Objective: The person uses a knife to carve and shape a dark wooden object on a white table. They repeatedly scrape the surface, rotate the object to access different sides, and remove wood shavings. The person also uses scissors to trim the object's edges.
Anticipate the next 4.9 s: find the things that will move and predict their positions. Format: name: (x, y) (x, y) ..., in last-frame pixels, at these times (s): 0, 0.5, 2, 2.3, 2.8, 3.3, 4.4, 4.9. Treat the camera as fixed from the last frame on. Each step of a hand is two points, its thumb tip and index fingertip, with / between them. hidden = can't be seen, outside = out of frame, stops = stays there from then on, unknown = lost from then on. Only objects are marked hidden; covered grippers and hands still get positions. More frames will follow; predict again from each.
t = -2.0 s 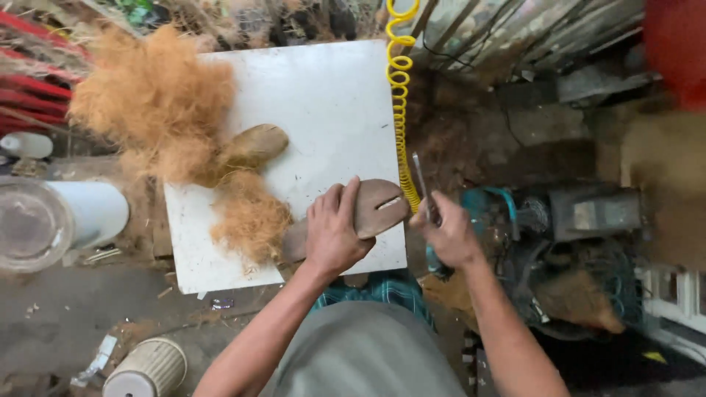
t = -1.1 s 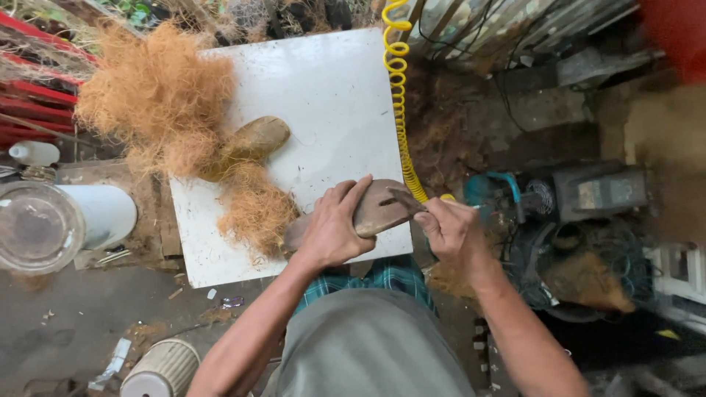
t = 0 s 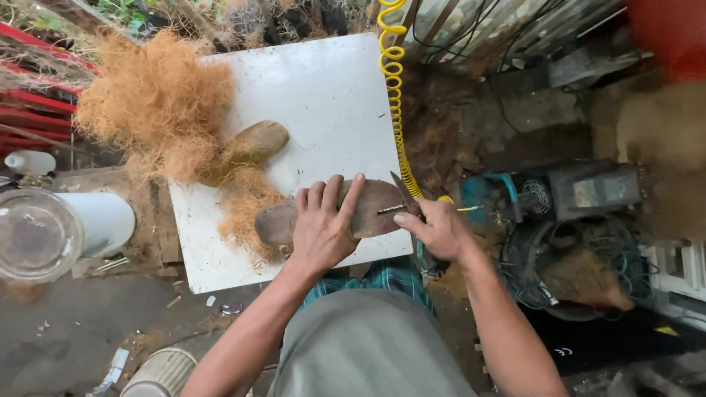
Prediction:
dark wooden shoe last with split toe: (333, 213) (350, 215) (372, 227) (373, 229) (370, 235) (354, 238) (365, 213) (336, 210)
teal-handled scissors: (417, 217) (432, 220) (442, 228) (443, 224) (433, 224) (419, 274) (463, 227) (434, 229)
left hand: (352, 218)/(363, 176) (368, 236)/(362, 174) (388, 253)/(388, 190) (394, 255)/(379, 194) (391, 259)/(382, 197) (379, 237)/(363, 191) (379, 246)/(374, 177) (360, 228)/(370, 173)
right hand: (395, 213)/(414, 226) (415, 217)/(412, 214) (426, 204)/(428, 216) (445, 191)/(444, 211) (409, 201)/(413, 198) (428, 234)/(403, 248) (448, 192)/(442, 201) (401, 218)/(429, 232)

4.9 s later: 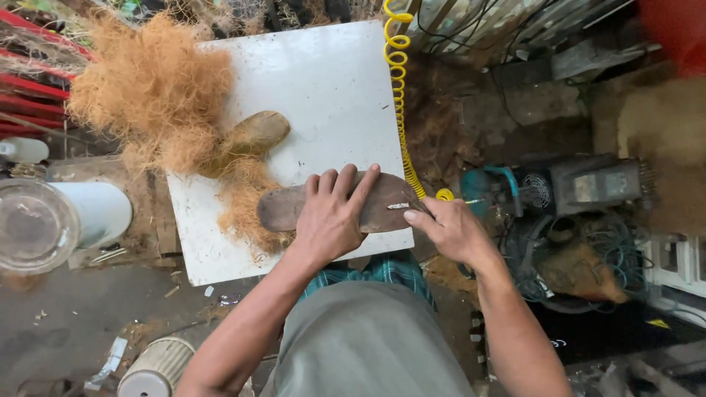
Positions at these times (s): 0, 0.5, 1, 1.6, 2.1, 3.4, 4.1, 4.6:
dark wooden shoe last with split toe: (340, 205) (336, 207) (358, 214) (351, 215) (360, 222) (356, 200) (372, 200) (390, 190)
teal-handled scissors: (439, 226) (437, 232) (449, 224) (456, 229) (452, 232) (484, 272) (483, 262) (425, 283)
left hand: (363, 223)/(375, 168) (352, 220)/(373, 171) (372, 244)/(376, 174) (368, 229)/(391, 176) (374, 246)/(387, 181) (337, 159)/(341, 154) (343, 156)/(359, 161) (347, 156)/(368, 157)
right hand: (406, 215)/(434, 229) (410, 216)/(423, 234) (436, 201)/(435, 219) (425, 215)/(429, 222) (431, 209)/(430, 217) (472, 256)/(477, 253) (482, 226)/(474, 244) (428, 220)/(401, 215)

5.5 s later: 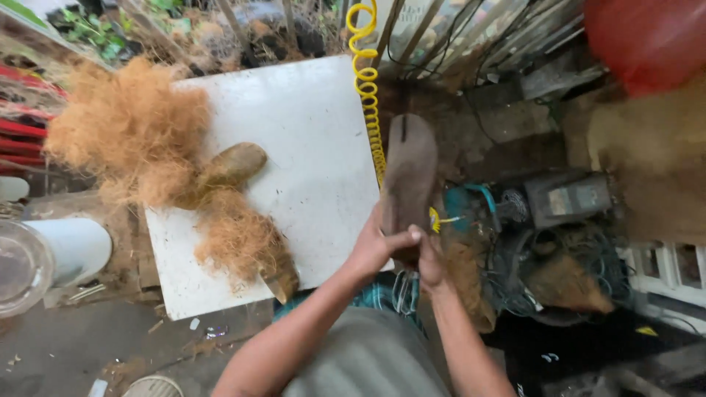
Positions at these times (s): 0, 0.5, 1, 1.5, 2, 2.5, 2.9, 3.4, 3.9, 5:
dark wooden shoe last with split toe: (408, 185) (364, 181) (373, 188) (381, 185) (390, 199) (380, 205) (384, 202) (364, 201) (356, 211) (353, 218)
teal-handled scissors: (405, 285) (414, 280) (417, 182) (419, 190) (418, 213) (455, 169) (407, 216) (406, 221) (447, 190) (441, 187)
left hand: (427, 237)/(399, 194) (365, 233)/(359, 192) (374, 247)/(346, 188) (377, 256)/(353, 192) (366, 274)/(358, 207) (362, 271)/(347, 209) (383, 266)/(360, 212) (375, 259)/(345, 210) (349, 252)/(355, 219) (333, 238)/(345, 210)
right hand: (417, 228)/(406, 239) (420, 267)/(406, 267) (417, 184)/(407, 165) (429, 185)/(412, 173) (439, 198)/(418, 174) (440, 170)/(429, 153) (424, 212)/(414, 192) (410, 217)/(404, 194) (437, 214)/(429, 196) (449, 210)/(441, 199)

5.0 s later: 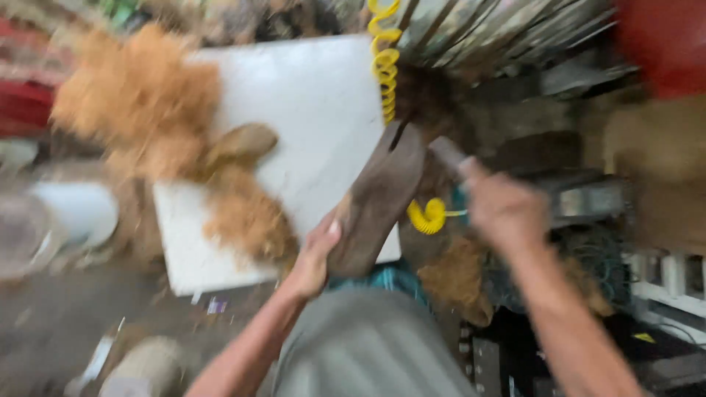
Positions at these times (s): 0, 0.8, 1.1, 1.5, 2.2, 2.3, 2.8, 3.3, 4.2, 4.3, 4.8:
dark wooden shoe last with split toe: (376, 201) (385, 177) (361, 165) (367, 184) (396, 225) (391, 216) (412, 225) (388, 212) (390, 229) (378, 244) (377, 223)
teal-handled scissors: (468, 176) (474, 162) (438, 235) (454, 215) (457, 201) (451, 203) (447, 202) (417, 228) (415, 238) (446, 202) (413, 230)
left hand: (355, 219)/(367, 192) (363, 219)/(355, 184) (359, 202)/(357, 167) (363, 217)/(311, 173) (394, 255)/(382, 210) (392, 236)/(389, 215) (401, 223)/(401, 198) (381, 219)/(385, 188) (375, 249)/(378, 192) (378, 252)/(379, 195) (350, 228)/(373, 208)
right hand: (473, 202)/(466, 189) (471, 174)/(473, 153) (436, 219)/(431, 191) (438, 208)/(435, 185) (449, 178)/(442, 195) (454, 170)/(438, 189) (447, 170)/(429, 164) (425, 234)/(414, 219) (444, 226)/(423, 203) (454, 211)/(443, 184) (433, 221)/(417, 208)

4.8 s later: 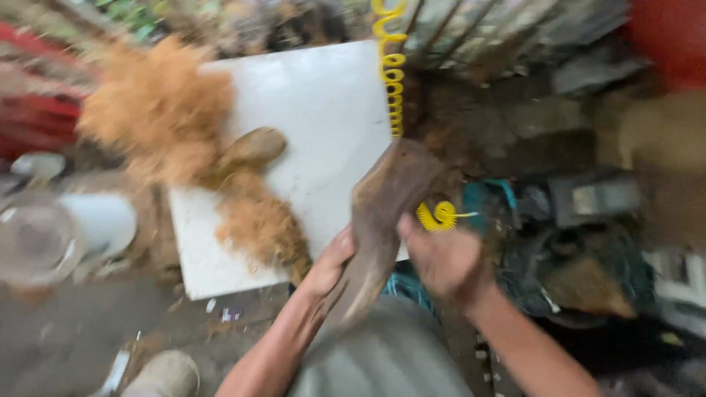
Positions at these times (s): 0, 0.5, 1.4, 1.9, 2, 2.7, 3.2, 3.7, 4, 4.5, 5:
dark wooden shoe last with split toe: (378, 229) (368, 246) (367, 258) (370, 252) (378, 252) (378, 238) (382, 240) (375, 235) (372, 241) (367, 222) (361, 224)
teal-handled scissors: (414, 234) (452, 216) (462, 214) (443, 224) (444, 226) (457, 238) (424, 223) (418, 205) (404, 223) (416, 197) (444, 200)
left hand: (352, 235)/(375, 216) (341, 252)/(371, 232) (343, 283)/(369, 234) (345, 266)/(376, 243) (366, 277)/(385, 243) (392, 263)/(385, 235) (405, 257)/(377, 211) (397, 258)/(361, 205) (394, 258)/(357, 197) (386, 255)/(350, 190) (371, 252)/(349, 204)
right hand: (433, 225)/(416, 213) (448, 204)/(442, 187) (432, 205)/(435, 215) (412, 216)/(413, 178) (418, 211)/(421, 179) (463, 195)/(458, 172) (427, 218)/(416, 189) (412, 210)/(408, 180) (409, 202)/(405, 171) (415, 183)/(415, 155) (444, 184)/(444, 153)

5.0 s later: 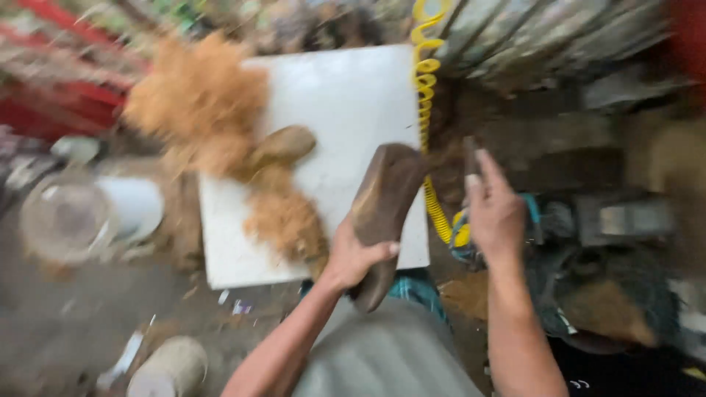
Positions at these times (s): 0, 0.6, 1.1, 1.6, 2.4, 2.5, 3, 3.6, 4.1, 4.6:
dark wooden shoe last with split toe: (383, 221) (369, 240) (355, 226) (320, 228) (329, 219) (342, 223) (395, 222) (519, 187) (560, 173) (520, 199)
teal-handled scissors: (472, 201) (460, 185) (476, 201) (355, 245) (337, 224) stops
left hand: (392, 249)/(371, 201) (384, 257)/(382, 225) (338, 244)/(368, 241) (299, 226)/(330, 217) (326, 227)/(333, 220) (349, 229)/(337, 198) (385, 258)/(396, 196) (449, 279)/(456, 224) (544, 238)/(522, 199) (492, 242)/(476, 211)
right hand: (469, 185)/(470, 154) (467, 202)/(453, 178) (470, 181)/(472, 165) (355, 228)/(353, 213) (411, 182)/(421, 166) (372, 191)/(387, 151) (466, 132)/(444, 173) (612, 142)/(575, 126) (647, 126)/(623, 93) (605, 144)/(554, 130)

